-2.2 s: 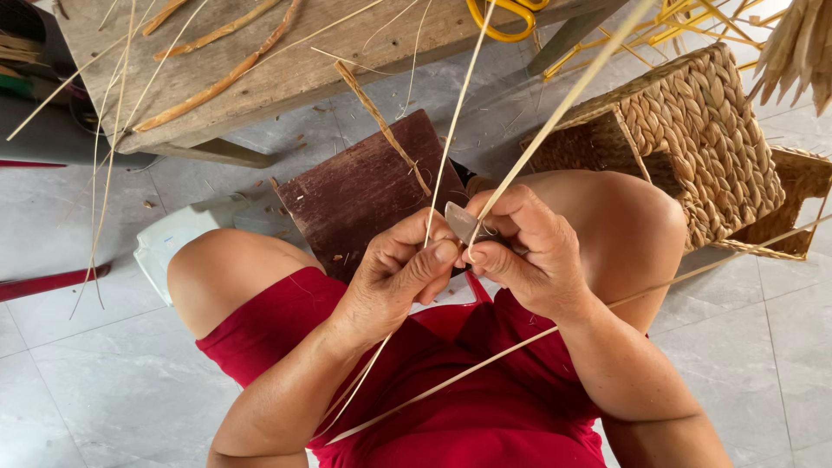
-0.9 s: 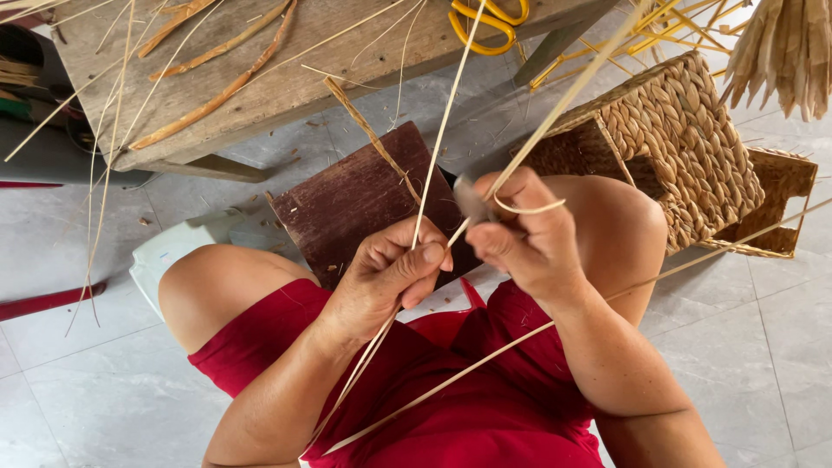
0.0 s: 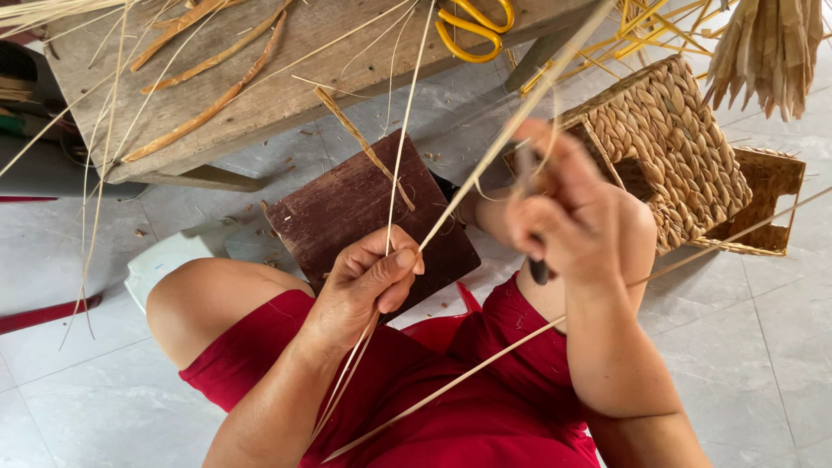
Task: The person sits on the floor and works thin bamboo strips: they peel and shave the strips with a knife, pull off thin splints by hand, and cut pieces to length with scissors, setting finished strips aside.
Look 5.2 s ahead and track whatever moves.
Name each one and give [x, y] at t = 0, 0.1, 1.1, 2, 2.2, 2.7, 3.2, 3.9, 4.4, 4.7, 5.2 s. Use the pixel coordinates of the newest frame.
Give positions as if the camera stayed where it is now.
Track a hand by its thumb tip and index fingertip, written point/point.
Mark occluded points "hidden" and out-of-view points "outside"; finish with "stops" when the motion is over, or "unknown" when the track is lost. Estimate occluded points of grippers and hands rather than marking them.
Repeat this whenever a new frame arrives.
black-handled knife: [530, 208] [492, 219] [582, 216] [699, 75] [644, 86] [651, 124] [660, 167] stops
yellow-handled scissors: [463, 18] [463, 18] [463, 18] [463, 18] [463, 18] [463, 18] [434, 4] [519, 40] [495, 110] [505, 93] [414, 108]
pair of thin bamboo splints: [403, 252] [400, 247] [345, 221] [364, 193] [370, 190] [371, 178] [350, 164] [339, 159] [376, 166] [375, 166] [390, 172]
left hand: [403, 250]/[414, 271] [403, 247]/[415, 261] [350, 220]/[362, 232] [362, 213]/[372, 202] [368, 212]/[377, 202] [369, 200]/[376, 179] [347, 194]/[350, 170] [344, 180]/[347, 162] [370, 193]/[377, 171] [370, 193]/[376, 171] [395, 195]/[413, 189]
right hand: [527, 197]/[523, 121] [483, 225]/[479, 144] [615, 118]/[596, 89] outside [639, 94]/[638, 99] [516, 49]/[510, 20] [472, 22]/outside [528, 36]/[516, 22] [481, 138]/[491, 109] [493, 101]/[503, 103] [394, 140]/[410, 96]

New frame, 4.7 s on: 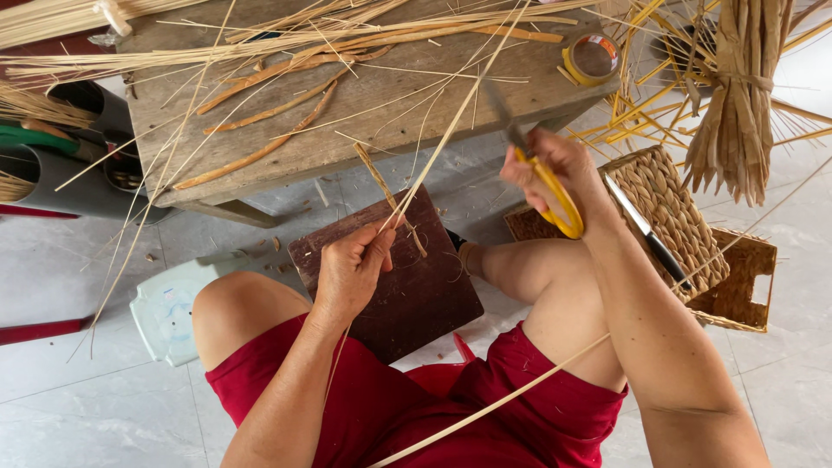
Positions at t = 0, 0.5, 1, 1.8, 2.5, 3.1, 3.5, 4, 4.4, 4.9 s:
yellow-handled scissors: [528, 159] [453, 161] [574, 57] [505, 57] [531, 24] [447, 111] [449, 102] [449, 106] stops
pair of thin bamboo splints: [399, 211] [413, 223] [404, 243] [315, 231] [62, 174] [104, 72] [133, 55] [176, 80] [183, 339] [183, 339]
long flat bamboo strip: [589, 347] [589, 347] [589, 347] [589, 347] [589, 347] [589, 347] [589, 347] [589, 347] [589, 347] [533, 412]
left hand: [391, 234]/[398, 216] [414, 238]/[430, 234] [369, 326]/[394, 316] [377, 192]/[382, 164] [188, 116]/[189, 100] [181, 54]/[177, 37] [191, 53]/[192, 34] [221, 92]/[216, 72] [274, 93]/[270, 64] outside/[423, 442]
right hand: [507, 165]/[515, 168] [419, 190]/[437, 155] [526, 61]/[566, 34] [469, 60]/[484, 22] [495, 24]/outside [435, 134]/[453, 99] [448, 124]/[443, 70] [448, 131]/[450, 93] [435, 70]/[432, 36] [626, 262]/[621, 243]

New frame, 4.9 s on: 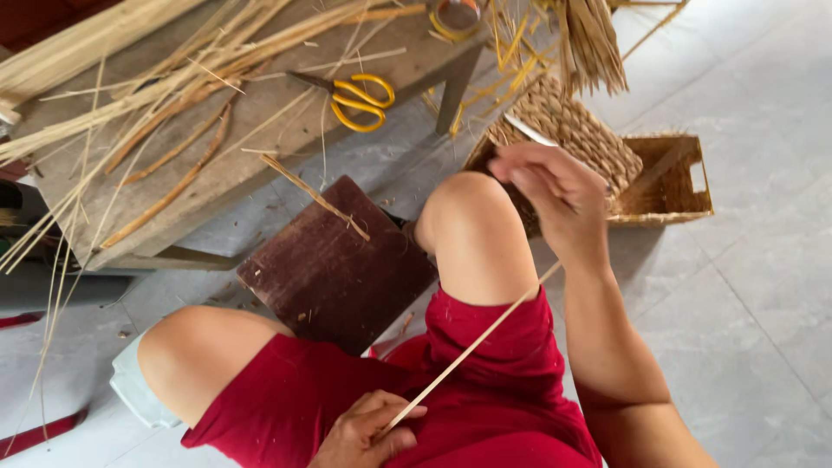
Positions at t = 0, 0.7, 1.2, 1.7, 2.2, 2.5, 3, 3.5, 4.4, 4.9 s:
black-handled knife: [543, 140] [543, 140] [543, 140] [563, 150] [607, 259] [497, 272] [651, 198] [602, 229] [531, 282] [434, 426]
long flat bamboo strip: [487, 333] [518, 323] [482, 299] [452, 284] [442, 312] [457, 314] [483, 337] [475, 304] [494, 292] [530, 298]
left hand: [412, 436]/[417, 405] [395, 423]/[413, 404] [344, 423]/[354, 403] [395, 374]/[400, 353] [408, 376]/[423, 357] [436, 353]/[448, 330] outside/[371, 426] [375, 441]/[395, 417] [371, 377]/[404, 339] [435, 332]/[436, 314]
right hand: [518, 171]/[510, 156] [743, 184]/[743, 178] [644, 141]/[640, 122] [575, 160]/[581, 142] [574, 257]/[561, 246] [472, 285]/[463, 285] [630, 180]/[623, 183] [590, 215]/[574, 206] [557, 275]/[513, 228] [451, 424]/[436, 325]

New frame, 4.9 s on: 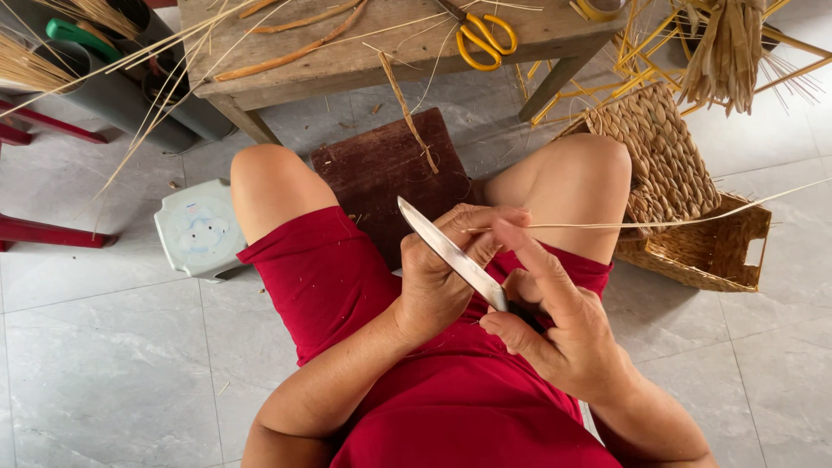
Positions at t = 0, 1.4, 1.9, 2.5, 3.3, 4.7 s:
black-handled knife: [491, 291] [498, 275] [488, 269] [504, 248] [495, 268] [537, 242]
long flat bamboo strip: [611, 225] [621, 224] [625, 225] [628, 220] [627, 216] [553, 220]
left hand: [503, 235]/[512, 218] [508, 240]/[518, 217] [522, 273]/[515, 254] [483, 280]/[470, 242] [471, 272]/[443, 284] [293, 311]/[296, 291]
right hand: [486, 319]/[512, 223] [487, 298]/[508, 244] [478, 290]/[502, 243] [495, 269]/[522, 232] [485, 284]/[521, 243] [529, 254]/[553, 211]

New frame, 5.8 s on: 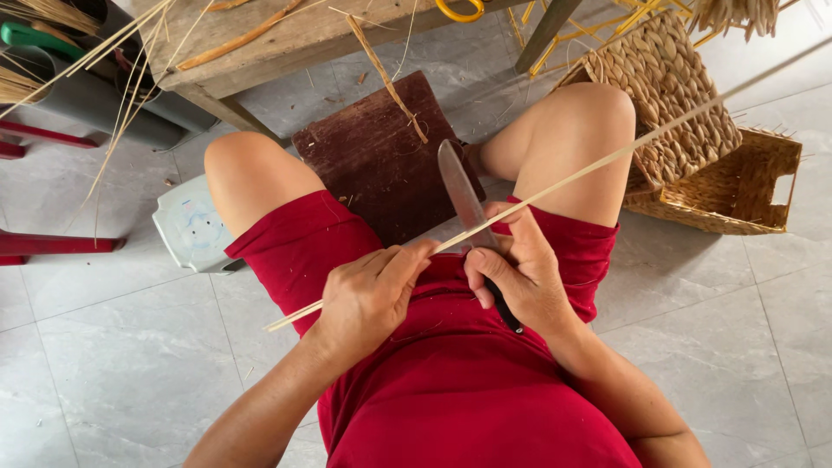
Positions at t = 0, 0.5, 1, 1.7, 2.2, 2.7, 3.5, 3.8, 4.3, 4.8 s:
black-handled knife: [482, 241] [505, 230] [454, 259] [576, 195] [473, 234] [566, 192] [589, 176] [537, 198] [585, 176] [510, 213]
long flat bamboo strip: [520, 205] [505, 219] [488, 232] [505, 234] [477, 224] [468, 245] [470, 237] [455, 246] [447, 253] [449, 252]
left hand: [424, 262]/[433, 241] [332, 318]/[333, 304] [397, 283]/[417, 289] [342, 345]/[361, 367] [439, 255]/[451, 283] [346, 312]/[365, 327] [375, 291]/[381, 318] [378, 288]/[396, 307] [383, 284]/[390, 308] [424, 259]/[443, 277]
right hand: [476, 251]/[480, 218] [504, 238]/[505, 209] [453, 274]/[458, 246] [565, 208]/[565, 182] [472, 251]/[467, 232] [559, 196]/[556, 174] [574, 181]/[568, 156] [526, 206]/[517, 180] [575, 180]/[566, 159] [501, 226]/[490, 202]

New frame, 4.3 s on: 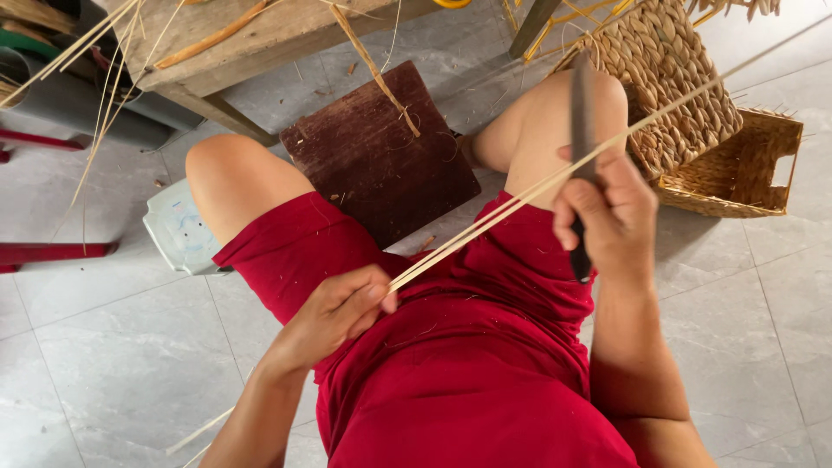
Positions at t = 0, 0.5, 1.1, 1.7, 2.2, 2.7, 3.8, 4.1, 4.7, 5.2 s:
black-handled knife: [582, 169] [506, 210] [660, 152] [534, 214] [531, 217] [723, 246] [823, 284] [824, 265] [825, 227] [582, 227]
long flat bamboo strip: [442, 252] [444, 251] [377, 293] [421, 249] [442, 253] [550, 274] [479, 268] [504, 219] [503, 267] [493, 234]
thin bamboo splint: hidden hidden hidden hidden [460, 215] [548, 158] [501, 277] stops
left hand: [378, 286]/[387, 310] [419, 260]/[440, 277] [351, 300]/[361, 324] [402, 255]/[416, 266] [415, 251]/[427, 256] [508, 179]/[514, 169] [419, 311]/[410, 305] [470, 244]/[472, 247] [388, 301]/[398, 298] [439, 262]/[449, 255]
right hand: [572, 174]/[563, 152] [497, 223]/[485, 199] [651, 150]/[648, 129] [521, 215]/[506, 206] [505, 207]/[503, 214] [696, 235]/[673, 239] outside [522, 251]/[507, 229] outside [565, 214]/[549, 213]

